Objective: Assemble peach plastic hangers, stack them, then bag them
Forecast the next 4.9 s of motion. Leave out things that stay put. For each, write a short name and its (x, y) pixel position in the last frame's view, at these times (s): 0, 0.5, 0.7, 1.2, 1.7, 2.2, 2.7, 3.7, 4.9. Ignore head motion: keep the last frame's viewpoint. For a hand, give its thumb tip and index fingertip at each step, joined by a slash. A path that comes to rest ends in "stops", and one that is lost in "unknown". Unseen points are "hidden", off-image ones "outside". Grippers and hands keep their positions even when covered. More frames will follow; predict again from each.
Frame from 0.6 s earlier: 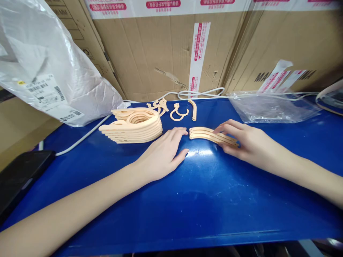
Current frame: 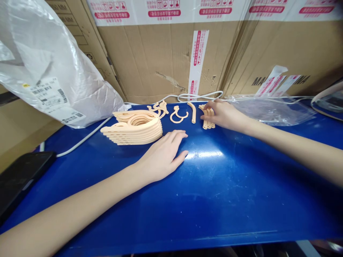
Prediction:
peach plastic hanger arm: (209, 117) (202, 114) (202, 112) (215, 116) (200, 159) stops
peach plastic hanger arm: (213, 117) (206, 114) (205, 112) (217, 113) (201, 154) stops
peach plastic hanger arm: (205, 117) (198, 111) stops
left hand: (187, 151)/(188, 139) (187, 151)/(188, 140) (188, 151)/(187, 140) (187, 152)/(188, 140) (196, 165)/(193, 151) (190, 161)/(190, 155) stops
right hand: (202, 117)/(204, 110) (197, 111)/(198, 108) (201, 108)/(199, 107) (214, 117)/(212, 110) (214, 161)/(209, 157) (203, 161)/(202, 155) (202, 156)/(200, 152) (175, 119)/(175, 118) (180, 122)/(179, 124)

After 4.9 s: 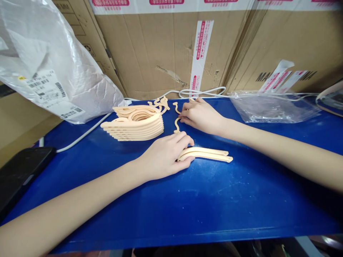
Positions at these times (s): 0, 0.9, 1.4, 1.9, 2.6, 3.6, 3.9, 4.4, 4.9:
peach plastic hanger arm: (204, 155) (204, 157) (209, 163) stops
peach plastic hanger arm: (203, 150) (203, 152) (205, 158) stops
peach plastic hanger hook: (177, 122) (197, 129) (179, 136) (176, 136) stops
peach plastic hanger hook: (163, 104) (163, 104) (163, 104) (163, 104) (163, 104) (160, 105) (159, 102) (192, 90) (215, 125)
peach plastic hanger hook: hidden hidden hidden hidden hidden hidden hidden (184, 80) (208, 118)
left hand: (192, 157)/(191, 150) (198, 164)/(193, 154) (192, 165)/(192, 160) (192, 165)/(190, 160) (192, 164)/(187, 159) stops
right hand: (182, 118)/(181, 120) (209, 132)/(209, 132) (190, 142)/(190, 143) (182, 142)/(178, 144) (175, 108)/(169, 99) (162, 108)/(163, 109) (164, 104)/(163, 105) (204, 100)/(203, 102) (225, 123)/(228, 125)

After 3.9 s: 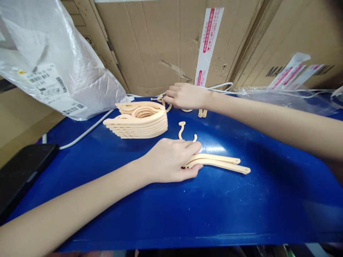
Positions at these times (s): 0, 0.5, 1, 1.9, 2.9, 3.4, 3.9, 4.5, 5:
peach plastic hanger hook: (163, 99) (202, 85) (225, 123) (213, 133) (213, 129) (218, 127) (215, 127) (215, 133) (216, 127)
peach plastic hanger hook: hidden (192, 74) (216, 115) (205, 126) (206, 123) (211, 122) stops
right hand: (168, 101)/(167, 102) (213, 95)/(211, 98) (235, 121)/(237, 123) (224, 135)/(222, 136) (222, 136)/(219, 133) (226, 131)/(222, 129) (227, 129)/(223, 128) (226, 132)/(222, 131) (220, 128)/(220, 129)

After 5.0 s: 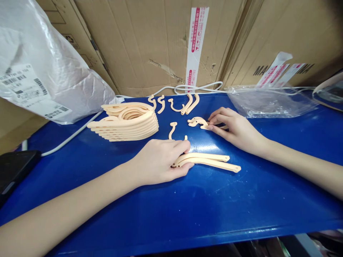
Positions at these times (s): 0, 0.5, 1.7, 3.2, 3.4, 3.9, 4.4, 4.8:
peach plastic hanger hook: (171, 134) (171, 134) (171, 134) (176, 135) (175, 135) (170, 125) (196, 151) (200, 167)
peach plastic hanger hook: (204, 126) (205, 128) (205, 132) (208, 129) (208, 129) (208, 129) (217, 129) (217, 129)
peach plastic hanger hook: (199, 119) (199, 122) (201, 128) (202, 125) stops
left hand: (190, 163)/(184, 158) (189, 164)/(183, 158) (190, 162)/(184, 158) (182, 141)/(174, 143) (181, 140)/(174, 143) (179, 138)/(175, 143) (203, 180)/(202, 175) (208, 201)/(211, 195)
right hand: (210, 127)/(210, 128) (212, 132)/(206, 128) (214, 134)/(205, 127) (214, 135)/(209, 133) (214, 135)/(210, 133) (215, 135)/(212, 135) (216, 150)/(208, 139) (210, 158)/(207, 155)

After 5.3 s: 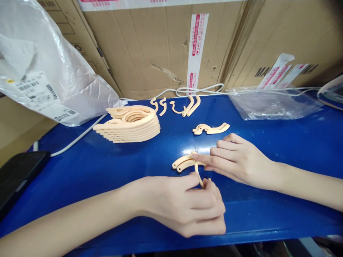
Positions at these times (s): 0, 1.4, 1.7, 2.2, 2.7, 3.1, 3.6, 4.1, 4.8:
peach plastic hanger arm: (189, 163) (209, 162) (208, 163) (222, 163) (202, 153) (201, 153) (181, 163) (181, 149) (186, 144)
peach plastic hanger arm: (186, 158) (204, 155) (200, 157) stops
peach plastic hanger hook: (198, 171) (213, 125) (215, 125) (215, 127) (214, 128) (214, 130) (215, 128) (203, 124) (211, 121)
left hand: (208, 214)/(212, 207) (195, 161)/(184, 162) (201, 181)/(191, 170) (196, 160)/(189, 161) (188, 143)/(189, 141) (183, 135)/(188, 134) (186, 129)/(188, 144) (191, 140)/(186, 156) (189, 150)/(179, 151)
right hand: (206, 165)/(197, 155) (212, 141)/(216, 142) (212, 141)/(219, 143) (212, 140)/(221, 145) (212, 141)/(222, 146) (212, 142)/(220, 146) (210, 141)/(213, 146) (195, 140)/(199, 145) (202, 131)/(203, 128)

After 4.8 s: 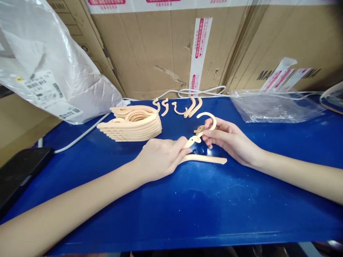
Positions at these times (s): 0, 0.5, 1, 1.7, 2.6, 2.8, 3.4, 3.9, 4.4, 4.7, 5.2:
peach plastic hanger arm: (188, 144) (188, 147) (191, 148) (192, 147) (189, 151) (189, 151) (189, 152) (190, 152) (190, 153) (190, 153) (178, 171)
peach plastic hanger hook: (213, 122) (210, 124) (210, 124) (206, 126) (206, 127) (206, 127) (207, 127) (208, 127) (208, 128) (208, 129) (212, 129)
left hand: (191, 151)/(180, 151) (191, 152)/(192, 143) (191, 153)/(195, 144) (192, 153)/(199, 138) (191, 156)/(201, 146) (191, 156)/(201, 146) (191, 156)/(199, 146) (190, 155)/(198, 147) (189, 154)/(199, 146) (189, 154)/(200, 145) (195, 154)/(194, 126)
right hand: (203, 133)/(204, 129) (204, 136)/(197, 116) (205, 136)/(197, 117) (203, 136)/(197, 116) (202, 137)/(195, 117) (202, 137)/(194, 117) (203, 137)/(195, 116) (203, 138)/(196, 118) (202, 139)/(196, 119) (202, 140)/(195, 120) (208, 136)/(197, 119)

